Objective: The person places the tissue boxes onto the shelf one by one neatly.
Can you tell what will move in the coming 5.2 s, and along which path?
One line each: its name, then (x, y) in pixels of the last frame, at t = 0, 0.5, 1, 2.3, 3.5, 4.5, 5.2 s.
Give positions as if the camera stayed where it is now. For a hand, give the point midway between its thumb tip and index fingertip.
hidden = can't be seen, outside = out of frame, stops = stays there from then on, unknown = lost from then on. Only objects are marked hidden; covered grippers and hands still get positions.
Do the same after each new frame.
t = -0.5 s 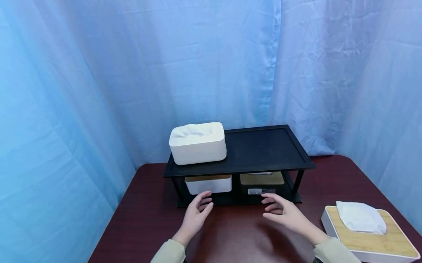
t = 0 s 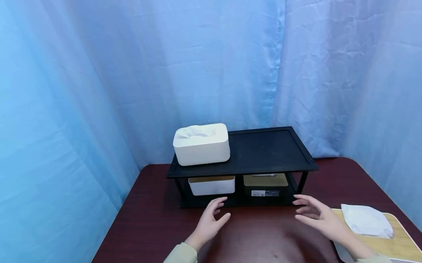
white tissue box with bamboo lid: (375, 238) (375, 238) (375, 238) (347, 234) (289, 220) (273, 221) (274, 220)
left hand: (232, 203) (239, 208) (251, 212) (281, 215) (278, 218) (260, 223) (258, 224)
right hand: (297, 203) (345, 205) (384, 215) (361, 223) (300, 217) (282, 219) (288, 219)

